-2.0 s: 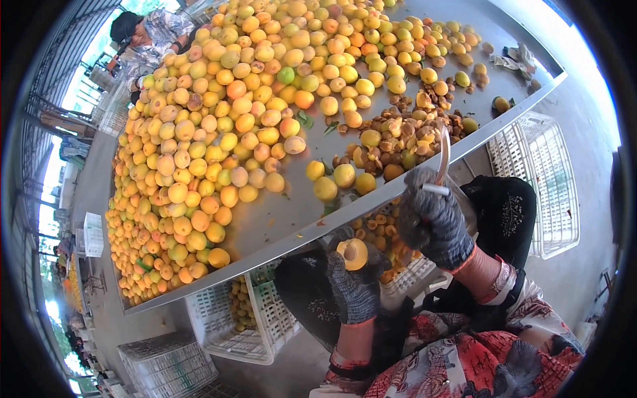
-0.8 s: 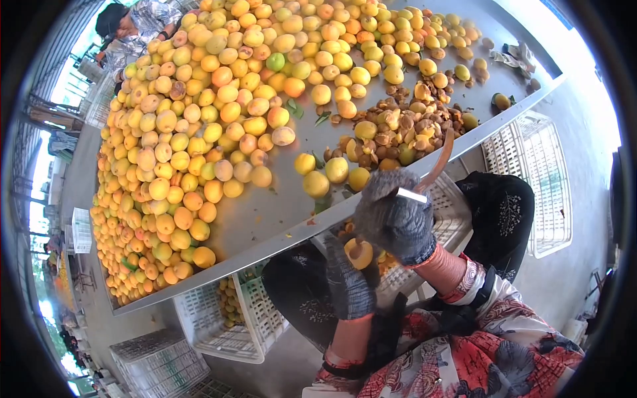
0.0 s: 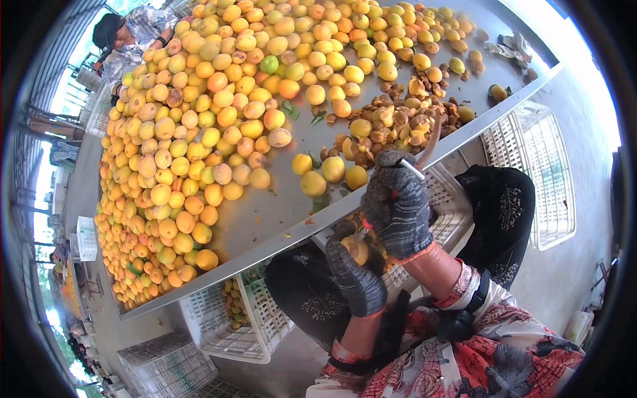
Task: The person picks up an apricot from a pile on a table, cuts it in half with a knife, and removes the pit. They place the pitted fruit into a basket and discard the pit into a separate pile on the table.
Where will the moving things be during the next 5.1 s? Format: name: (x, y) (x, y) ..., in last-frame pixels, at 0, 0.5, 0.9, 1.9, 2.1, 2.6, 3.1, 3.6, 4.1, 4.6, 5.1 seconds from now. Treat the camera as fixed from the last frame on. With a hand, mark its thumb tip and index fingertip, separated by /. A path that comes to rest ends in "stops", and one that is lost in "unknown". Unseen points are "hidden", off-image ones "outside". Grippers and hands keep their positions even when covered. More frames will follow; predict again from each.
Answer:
curved knife with red handle: (423, 159) (386, 175) (353, 252) (379, 194) (354, 123) (269, 83) (308, 274) (380, 234) (339, 278) (332, 280) (337, 269)
yellow apricot: (315, 95) (315, 95) (315, 95) (315, 95) (315, 95) (301, 95) (329, 256) (324, 255) (330, 260) (334, 270) (333, 258)
left hand: (345, 245)/(346, 232) (369, 249)/(348, 234) (356, 246)/(342, 230) (343, 240)/(344, 231) (338, 237)/(351, 233) (322, 238)/(337, 231) (285, 290)/(301, 254) (309, 303)/(293, 269) (308, 299)/(306, 266) (322, 301)/(316, 273) (320, 287)/(318, 265)
right hand: (389, 174)/(384, 164) (354, 209)/(347, 201) (342, 258)/(330, 242) (362, 221)/(359, 197) (355, 151)/(345, 123) (280, 103)/(273, 80) (319, 304)/(285, 267) (398, 273)/(384, 240) (371, 308)/(360, 294) (366, 306)/(354, 293) (372, 302)/(352, 291)

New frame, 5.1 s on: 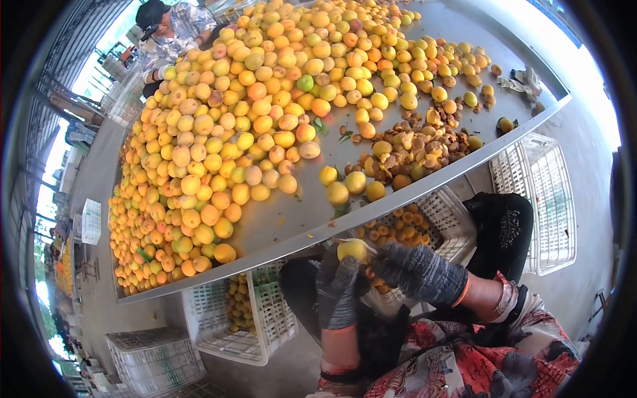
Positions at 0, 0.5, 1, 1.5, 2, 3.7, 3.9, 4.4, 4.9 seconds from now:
curved knife with red handle: (364, 246) (363, 236) (359, 236) (354, 240) (347, 239) (415, 217) (416, 217) (401, 231) (401, 233)
yellow apricot: (352, 252) (357, 241) (356, 240) (356, 244) (355, 243) (392, 248) (394, 243) (375, 251) (377, 246)
left hand: (350, 257)/(347, 244) (360, 249)/(355, 240) (347, 245)/(354, 233) (358, 244)/(361, 235) (356, 241)/(360, 237) (363, 252)/(369, 246) (381, 253)/(377, 239) (364, 249)/(372, 237) (369, 250)/(378, 238)
right hand: (390, 278)/(375, 265) (386, 271)/(375, 252) (383, 274)/(371, 247) (389, 288)/(371, 271) (384, 283)/(366, 263) (414, 243)/(400, 242) (415, 245)/(399, 240) (395, 255)/(390, 245) (391, 262)/(388, 246)

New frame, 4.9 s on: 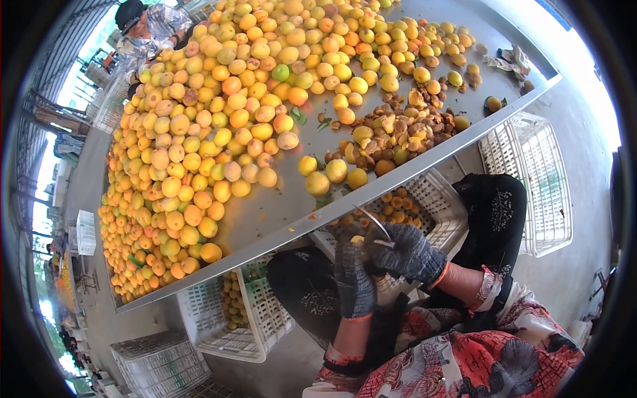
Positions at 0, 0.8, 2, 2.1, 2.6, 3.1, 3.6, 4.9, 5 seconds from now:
curved knife with red handle: (381, 227) (399, 211) (377, 172) (374, 166) (404, 159) (389, 180) (387, 176) (285, 85) (277, 89)
yellow apricot: (356, 242) (353, 249) (366, 253) (366, 255) (362, 257) (372, 258) (353, 255) hidden hidden
left hand: (347, 246)/(357, 232) (338, 245)/(353, 236) (365, 246)/(356, 239) (367, 247)/(358, 239) (362, 245)/(357, 239) (383, 248)/(368, 232) (327, 245)/(337, 231) (340, 229)/(345, 226) (334, 227)/(345, 226)
right hand: (371, 258)/(367, 241) (382, 239)/(380, 232) (357, 204)/(348, 192) (356, 203)/(345, 192) (386, 176)/(372, 171) (365, 210)/(355, 198) (372, 218)/(358, 202) (291, 102)/(292, 87) (281, 101)/(280, 84)

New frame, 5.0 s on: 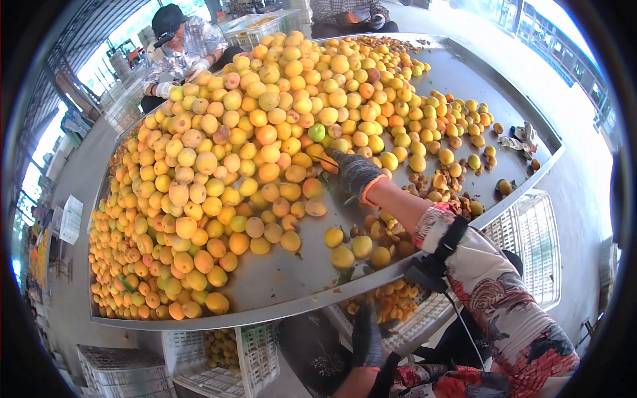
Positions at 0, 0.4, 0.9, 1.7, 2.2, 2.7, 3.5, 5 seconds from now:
curved knife with red handle: (328, 162) (328, 165) (368, 332) (393, 341) (388, 338) (390, 334) (384, 323) (381, 325)
red-orange apricot: (329, 164) (332, 173) (358, 319) (354, 323) (358, 323) (355, 317) stops
left hand: (366, 306)/(371, 304) (364, 319)/(371, 311) (362, 346)/(362, 327) (362, 350)/(363, 329) (373, 344)/(369, 323) (382, 344)/(383, 323) (367, 334)/(378, 313) (386, 332)/(372, 320)
right hand: (331, 177)/(331, 157) (332, 193)/(328, 165) (385, 356)/(370, 331) (412, 361)/(406, 345) (403, 359)/(398, 341) (406, 358)/(396, 343) (401, 352)/(392, 339) (405, 356)/(390, 345)

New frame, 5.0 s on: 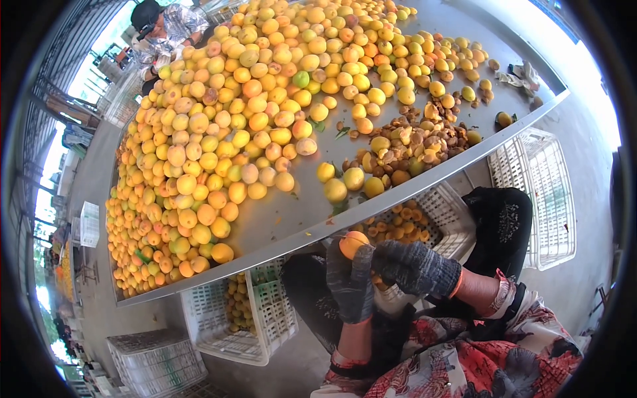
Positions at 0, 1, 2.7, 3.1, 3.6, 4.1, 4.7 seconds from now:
curved knife with red handle: (358, 240) (345, 241) (399, 234) (463, 176) (419, 182) (409, 180) (366, 271)
red-orange apricot: (353, 245) (356, 245) (356, 257) (376, 259) (380, 265) (377, 268) hidden
left hand: (366, 250)/(351, 237) (354, 244)/(357, 238) (351, 254)/(355, 246) (390, 254)/(383, 247) (392, 258)/(385, 251) (386, 257)/(381, 249) (359, 250)/(372, 239)
right hand: (389, 279)/(369, 264) (387, 282)/(376, 263) (399, 260)/(396, 234) (439, 198)/(421, 182) (394, 212)/(376, 197) (389, 198)/(374, 191) (383, 277)/(373, 264)

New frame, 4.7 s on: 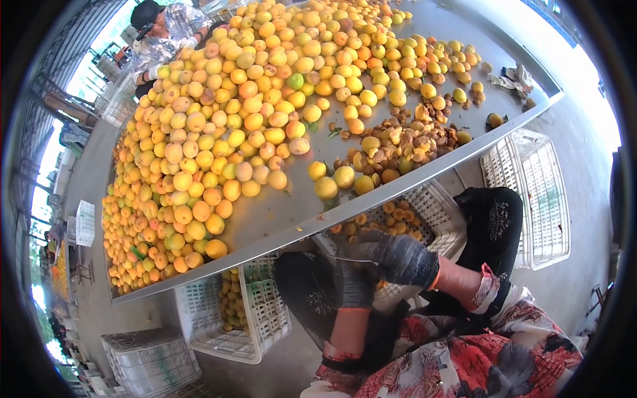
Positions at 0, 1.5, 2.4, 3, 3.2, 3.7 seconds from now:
curved knife with red handle: (353, 261) (333, 208) (369, 237) (350, 238) (349, 237) (358, 240)
small orange apricot: (355, 125) (331, 231) (344, 248) (344, 243) (350, 246) (347, 237)
left hand: (348, 241)/(360, 232) (325, 246)/(343, 223) (340, 258)/(340, 238) (342, 251)/(338, 237) (351, 250)/(345, 237) (339, 241)/(345, 228)
right hand: (370, 266)/(360, 254) (339, 245)/(329, 210) (389, 264)/(380, 248) (374, 276)/(363, 257) (380, 267)/(367, 251) (379, 271)/(369, 255)

